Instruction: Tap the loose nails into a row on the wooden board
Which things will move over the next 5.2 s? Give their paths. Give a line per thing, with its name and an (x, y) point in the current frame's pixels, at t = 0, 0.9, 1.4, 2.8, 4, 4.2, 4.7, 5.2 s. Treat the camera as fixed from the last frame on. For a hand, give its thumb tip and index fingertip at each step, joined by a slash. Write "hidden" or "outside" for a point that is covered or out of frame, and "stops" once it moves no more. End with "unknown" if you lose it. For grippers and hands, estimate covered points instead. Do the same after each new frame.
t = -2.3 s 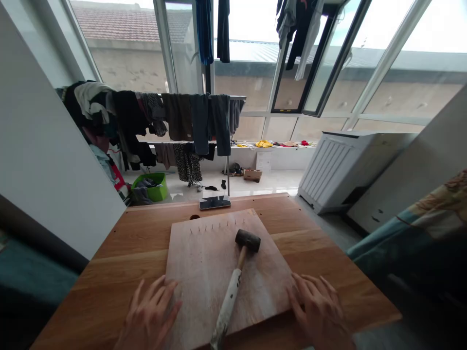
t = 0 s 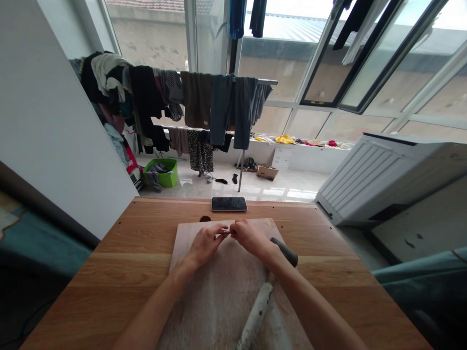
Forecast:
rubber mallet with white handle: (268, 285) (268, 285) (268, 285) (250, 283) (146, 279) (146, 278) (151, 277) (153, 277)
pale wooden board: (232, 282) (232, 282) (202, 283) (220, 279) stops
steel nail: (202, 254) (202, 254) (202, 254) (202, 254) (192, 247) (191, 246) (186, 237) (187, 238)
left hand: (228, 234)/(231, 230) (166, 313)/(173, 293) (131, 320)/(136, 291) (237, 344)/(230, 312) (139, 300)/(144, 296) (138, 299)/(144, 297) (140, 299)/(144, 290) (141, 301)/(144, 290)
right hand: (234, 233)/(232, 238) (306, 279)/(303, 270) (272, 308)/(267, 283) (294, 334)/(288, 312) (195, 253)/(190, 253) (199, 243)/(194, 244) (194, 237)/(189, 236) (193, 237)/(188, 237)

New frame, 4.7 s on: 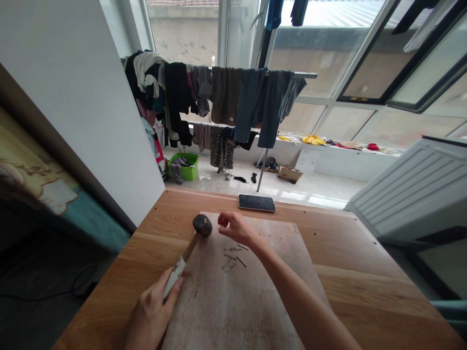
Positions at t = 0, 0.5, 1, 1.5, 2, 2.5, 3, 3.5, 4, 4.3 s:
rubber mallet with white handle: (183, 261) (184, 260) (192, 252) (187, 250) (188, 250) (198, 250) (202, 250) (197, 249) (195, 251) (194, 252)
steel nail: (233, 250) hidden hidden hidden (227, 226) stops
steel nail: (243, 247) hidden hidden hidden hidden hidden hidden hidden (238, 229) (235, 229)
left hand: (176, 279)/(178, 271) (176, 280)/(177, 271) (184, 273)/(185, 261) (183, 269)/(182, 263) (184, 270)/(182, 262) (194, 268)/(192, 258) (196, 269)/(195, 257) (193, 267)/(192, 258) (190, 270)/(190, 261) (188, 270)/(188, 262)
right hand: (223, 229)/(218, 228) (222, 229)/(217, 229) (221, 230)/(216, 222) (233, 248)/(225, 242) (230, 228)/(227, 226) (230, 231)/(229, 229) (230, 230)/(228, 224) (245, 246)/(239, 238) (244, 233)/(236, 233) (243, 230)/(235, 236)

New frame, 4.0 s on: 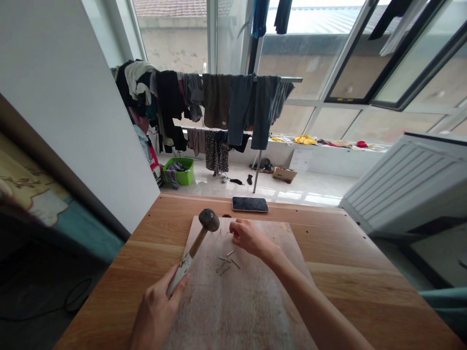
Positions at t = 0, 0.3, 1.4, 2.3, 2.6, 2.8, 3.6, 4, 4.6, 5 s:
rubber mallet with white handle: (189, 257) (188, 257) (206, 254) (195, 254) (195, 254) (196, 256) (209, 252) (211, 252) (203, 250) (199, 250)
steel nail: (230, 253) (230, 253) hidden (237, 230) (236, 232) (235, 232) hidden hidden (236, 232) (236, 232)
steel nail: (236, 263) (236, 263) (236, 263) (236, 263) (236, 263) (236, 263) (236, 263) (236, 263) (235, 261) (247, 235)
left hand: (184, 275)/(184, 267) (181, 276)/(183, 268) (197, 273)/(198, 262) (188, 274)/(186, 263) (189, 274)/(187, 264) (188, 275)/(187, 265) (202, 271)/(201, 260) (204, 270)/(202, 260) (199, 267)/(197, 258) (198, 267)/(197, 258)
right hand: (238, 236)/(230, 236) (237, 232)/(230, 239) (232, 234)/(226, 219) (241, 234)/(236, 233) (240, 235)/(235, 235) (239, 234)/(235, 235) (237, 233)/(233, 227) (238, 233)/(234, 227) (243, 264)/(239, 264) (254, 246)/(249, 239)

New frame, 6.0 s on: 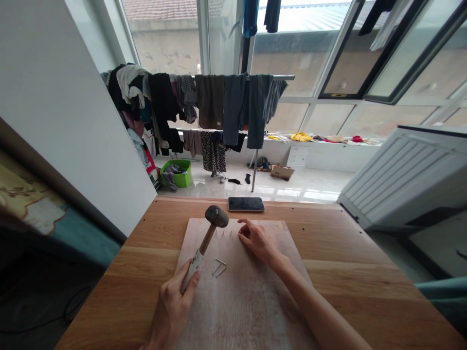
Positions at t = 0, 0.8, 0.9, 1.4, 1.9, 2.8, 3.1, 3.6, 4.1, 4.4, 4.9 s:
rubber mallet with white handle: (200, 254) (205, 255) (202, 254) (201, 254) (201, 253) (207, 257) (211, 258) (229, 253) (206, 253) (209, 253) (212, 256)
steel nail: (221, 262) (221, 262) (221, 262) (233, 239) (250, 232) stops
steel nail: (220, 271) (220, 271) (220, 271) (220, 271) (220, 271) (220, 271) (220, 271) (231, 263) (241, 255) (247, 250) (260, 233)
left hand: (198, 271)/(197, 261) (201, 274)/(199, 263) (200, 273)/(198, 264) (199, 273)/(197, 264) (198, 273)/(197, 263) (202, 278)/(201, 264) (207, 277)/(205, 264) (220, 271)/(220, 259) (205, 271)/(201, 260) (205, 272)/(202, 261) (208, 274)/(206, 262)
right hand: (242, 235)/(236, 224) (240, 243)/(238, 240) (231, 258)/(227, 254) (245, 256)/(236, 252) (257, 237)/(253, 239) (251, 234)/(246, 224) (250, 237)/(247, 221) (271, 234)/(265, 223) (222, 279)/(218, 279) (251, 253)/(244, 252) (264, 237)/(261, 236)

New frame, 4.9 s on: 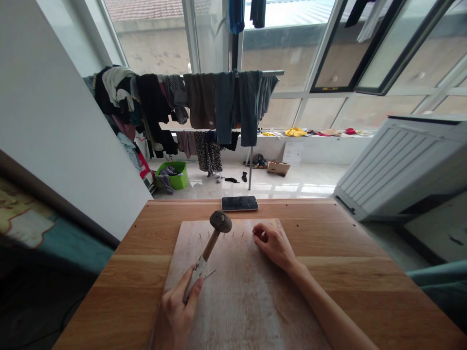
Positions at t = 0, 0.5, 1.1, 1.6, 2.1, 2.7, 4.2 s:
rubber mallet with white handle: (204, 260) (206, 260) (234, 258) (192, 262) (195, 264) (194, 264) (198, 265)
steel nail: (209, 275) (209, 275) (209, 275) (209, 275) (209, 275) (209, 275) (263, 232)
left hand: (200, 279)/(198, 266) (202, 281)/(200, 267) (227, 276)/(227, 263) (189, 284)/(188, 273) (193, 288)/(190, 275) stops
right hand: (257, 236)/(254, 236) (257, 235)/(253, 226) (260, 238)/(254, 222) (240, 252)/(236, 248) (211, 282)/(213, 283) (222, 264)/(220, 269) (266, 235)/(264, 234)

